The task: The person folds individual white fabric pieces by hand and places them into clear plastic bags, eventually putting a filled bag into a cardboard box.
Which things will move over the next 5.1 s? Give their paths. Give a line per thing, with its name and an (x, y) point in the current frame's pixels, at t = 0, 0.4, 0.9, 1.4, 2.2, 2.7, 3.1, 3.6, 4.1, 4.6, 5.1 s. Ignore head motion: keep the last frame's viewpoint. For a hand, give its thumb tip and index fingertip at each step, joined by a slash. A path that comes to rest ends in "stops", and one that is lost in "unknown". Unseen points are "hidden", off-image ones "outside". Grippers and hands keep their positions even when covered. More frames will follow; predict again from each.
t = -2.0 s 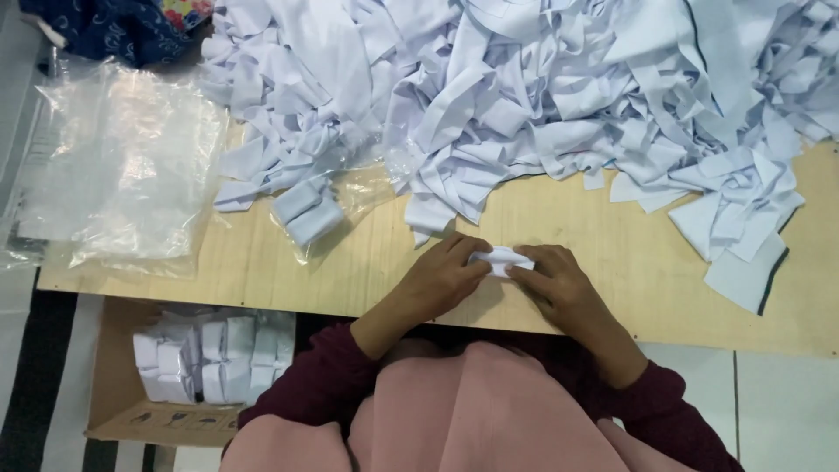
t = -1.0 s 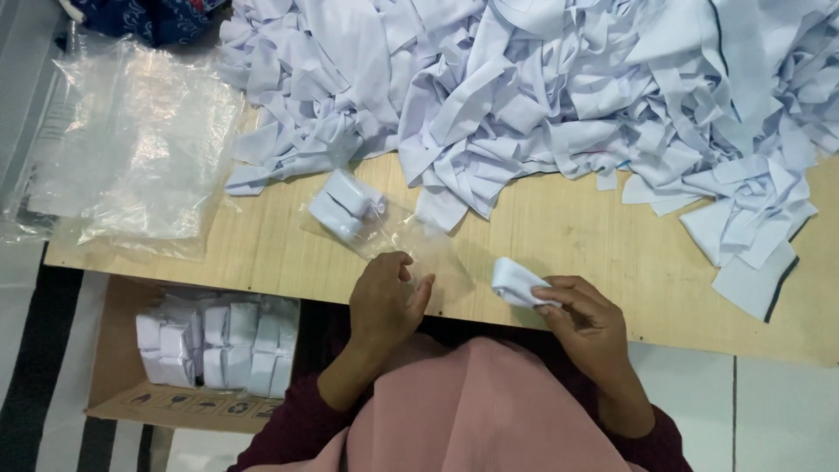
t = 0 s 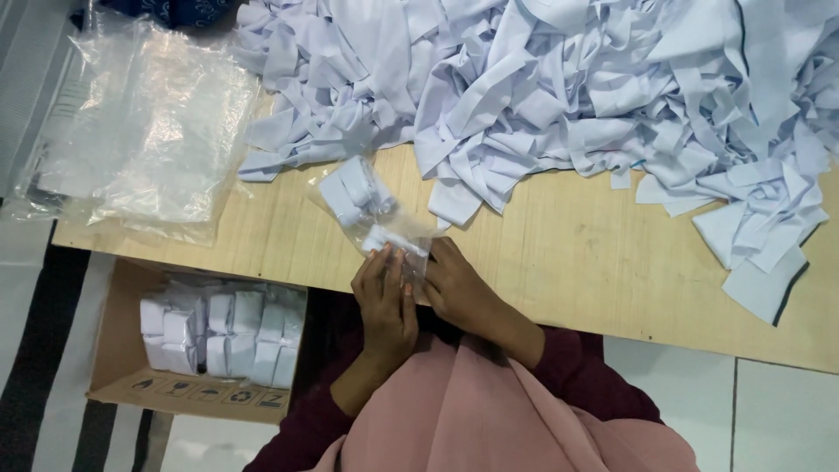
small folded white fabric bundle: (393, 243) (370, 237) (372, 239) (369, 237) (367, 244) hidden hidden hidden hidden hidden (356, 218)
clear plastic bag with fabric rolls: (375, 220) (374, 220) (373, 223) (371, 218) (372, 216) (378, 212) (357, 199) (339, 198) (322, 197) stops
wide curved white fabric piece: hidden hidden hidden hidden hidden hidden hidden hidden outside outside (523, 205)
left hand: (405, 283)/(402, 250) (390, 279)/(384, 244) (383, 262)/(392, 230) (374, 256)/(377, 236) (366, 234)/(374, 224) (395, 221)/(396, 198) (367, 202)/(359, 177) outside outside outside (468, 198)/(463, 185)
right hand: (418, 271)/(404, 270) (410, 262)/(402, 259) (449, 245)/(423, 253) (384, 220)/(355, 197) (397, 278)/(397, 278) (413, 279)/(404, 278) (426, 282)/(416, 276) outside outside outside (638, 214)/(642, 208)

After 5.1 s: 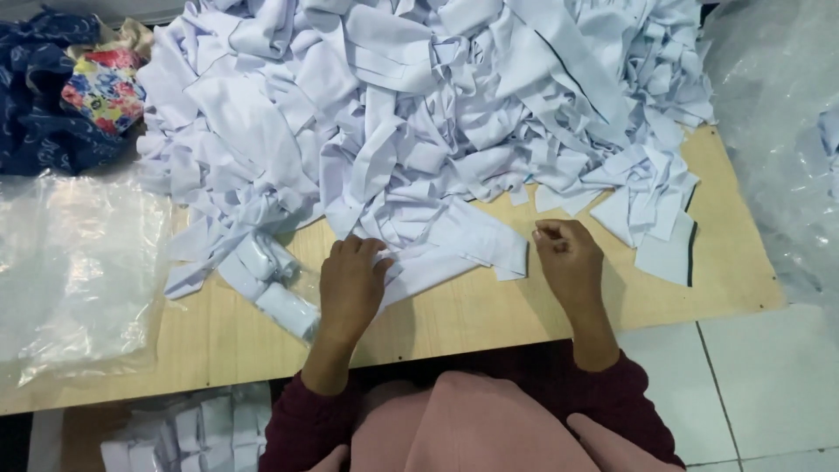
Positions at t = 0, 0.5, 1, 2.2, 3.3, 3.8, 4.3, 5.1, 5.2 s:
wide curved white fabric piece: (439, 252) (485, 267) (494, 270) (502, 281) (473, 292) (453, 290) (445, 307) stops
long white fabric strip: hidden hidden hidden hidden hidden (385, 209) (380, 211) (404, 236) (404, 242)
left hand: (388, 260)/(382, 248) (402, 288)/(369, 258) (397, 287)/(390, 283) (424, 267)/(410, 247) (372, 277)/(362, 253) (406, 283)/(402, 271) (311, 220)/(298, 221) (63, 278)/(69, 272) (51, 271)/(49, 263)
right hand: (539, 233)/(541, 226) (579, 218)/(567, 215) (592, 230)/(596, 210) (586, 250)/(579, 241) (562, 262)/(558, 240) (506, 265)/(507, 249) (443, 215)/(442, 206) (666, 216)/(665, 212) (674, 218)/(668, 222)

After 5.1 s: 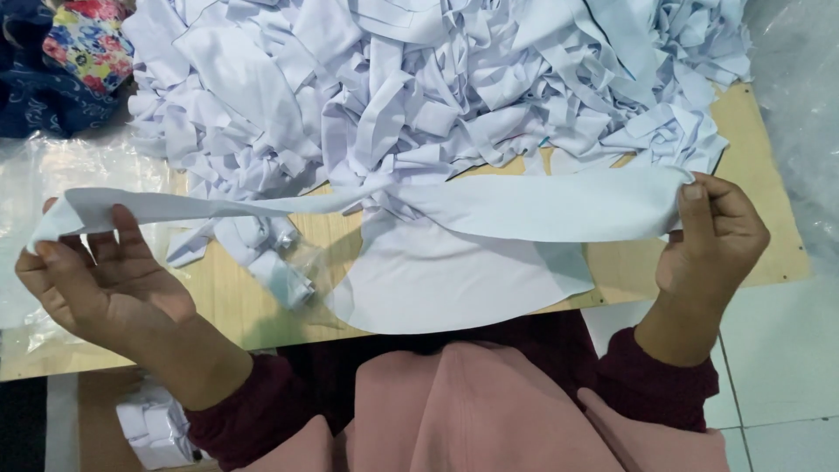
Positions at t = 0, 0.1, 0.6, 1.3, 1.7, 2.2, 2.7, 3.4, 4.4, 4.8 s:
long white fabric strip: (413, 203) (412, 210) (491, 231) (513, 218) (421, 248) (423, 252) (408, 255) (406, 256) (434, 251) (418, 258)
left hand: (54, 247)/(61, 241) (41, 240)/(40, 232) (393, 231)/(375, 199) (336, 208)/(336, 197) (250, 254)/(246, 259) (270, 272)/(260, 280) (266, 301)/(258, 302) (336, 241)/(335, 242) (369, 280)/(359, 275) (264, 277)/(264, 262)
right hand: (692, 183)/(691, 178) (700, 185)/(693, 189) (715, 206)/(708, 208) unknown

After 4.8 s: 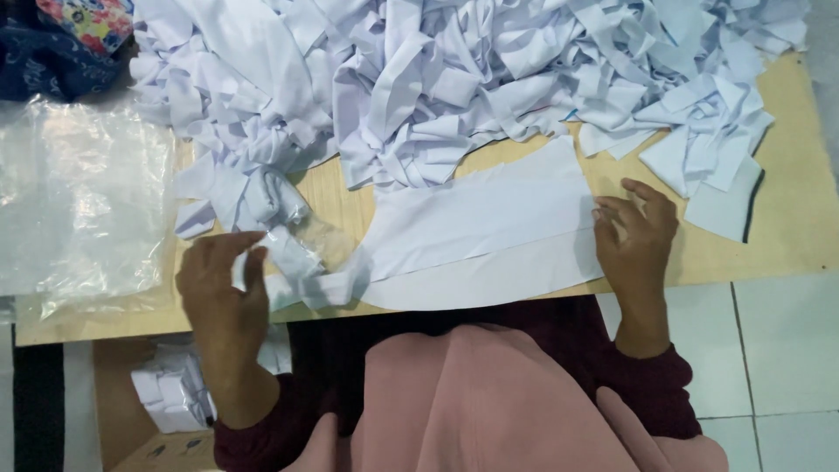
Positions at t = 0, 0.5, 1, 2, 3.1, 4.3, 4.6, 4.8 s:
long white fabric strip: (426, 239) (396, 247) (463, 222) (480, 226) (459, 227) stops
left hand: (267, 254)/(267, 239) (184, 263)/(184, 276) (432, 268)/(440, 242) (362, 257)/(365, 254) (324, 254)/(330, 250) (317, 255)/(318, 244) (326, 261)/(320, 251) (327, 260)/(323, 248)
right hand: (598, 210)/(599, 204) (565, 206)/(559, 199) (608, 200)/(602, 194) (620, 197)/(621, 178) (575, 193)/(572, 175) (584, 206)/(594, 204) (574, 203)/(577, 204) (578, 178)/(584, 175)

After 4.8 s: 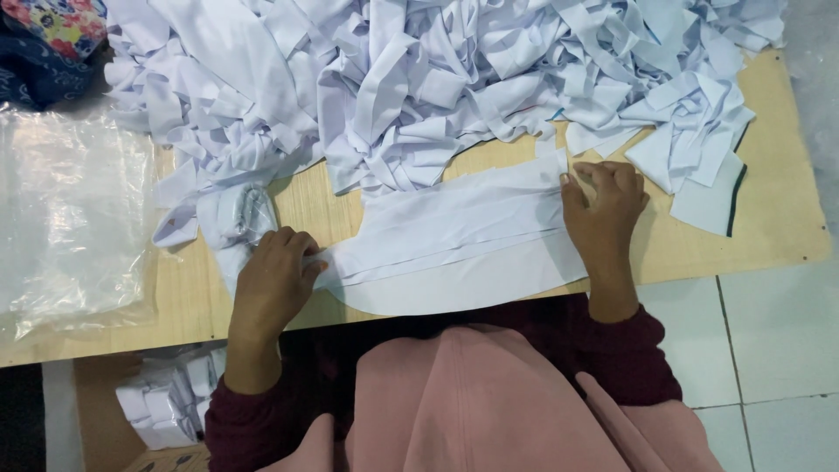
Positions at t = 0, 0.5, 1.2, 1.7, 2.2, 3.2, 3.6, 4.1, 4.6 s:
wide curved white fabric piece: (461, 246) (461, 246) (461, 246) (461, 246) (461, 246) (481, 254) (488, 264) (490, 273) (480, 253)
long white fabric strip: (448, 228) (458, 223) (446, 227) (452, 226) (460, 225) (470, 232) (476, 252) (478, 254) (469, 238)
left hand: (318, 265)/(314, 254) (364, 232)/(359, 223) (324, 266)/(311, 258) (331, 261)/(323, 252) (361, 259)/(347, 237) (376, 212)/(377, 210) (381, 242)/(383, 242) (384, 244)/(381, 236) (385, 248)/(387, 235)
right hand: (569, 177)/(574, 174) (581, 156)/(578, 149) (562, 204)/(564, 200) (578, 202)/(582, 194) (577, 234)/(578, 224) (564, 171)/(564, 172) (589, 223)/(578, 224) (588, 222)/(579, 214) (555, 208)/(557, 205)

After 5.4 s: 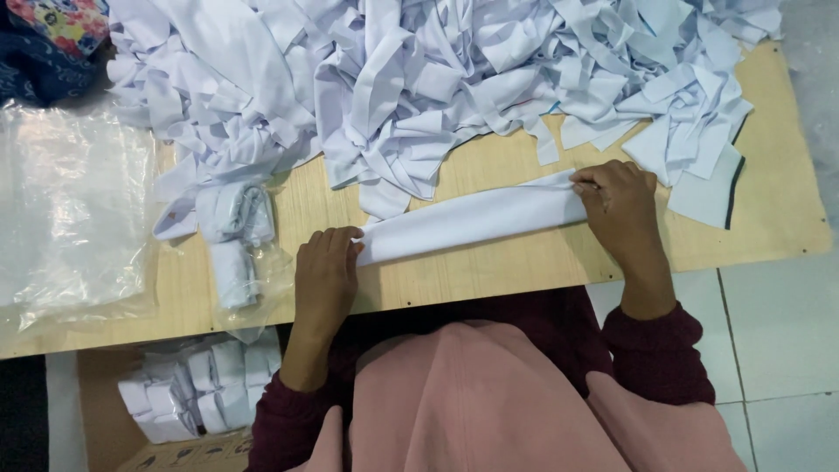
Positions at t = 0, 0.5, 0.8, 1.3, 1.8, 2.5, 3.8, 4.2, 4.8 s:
wide curved white fabric piece: (468, 219) (463, 221) (464, 223) (455, 222) (458, 218) (461, 218) (491, 211) (493, 210) (483, 227)
left hand: (357, 245)/(359, 242) (362, 253)/(353, 259) (362, 250)/(351, 253) (354, 246)/(342, 250) (364, 230)/(359, 230) (432, 214)/(439, 221) (434, 207)/(439, 205) (452, 208)/(462, 187) (447, 260)/(439, 245)
right hand: (574, 183)/(573, 181) (559, 175)/(570, 170) (559, 169)/(570, 169) (566, 168)/(575, 172) (567, 169)/(578, 173) (438, 239)/(439, 237) (505, 220)/(511, 180) (534, 205)/(542, 171) (520, 213)/(511, 205)

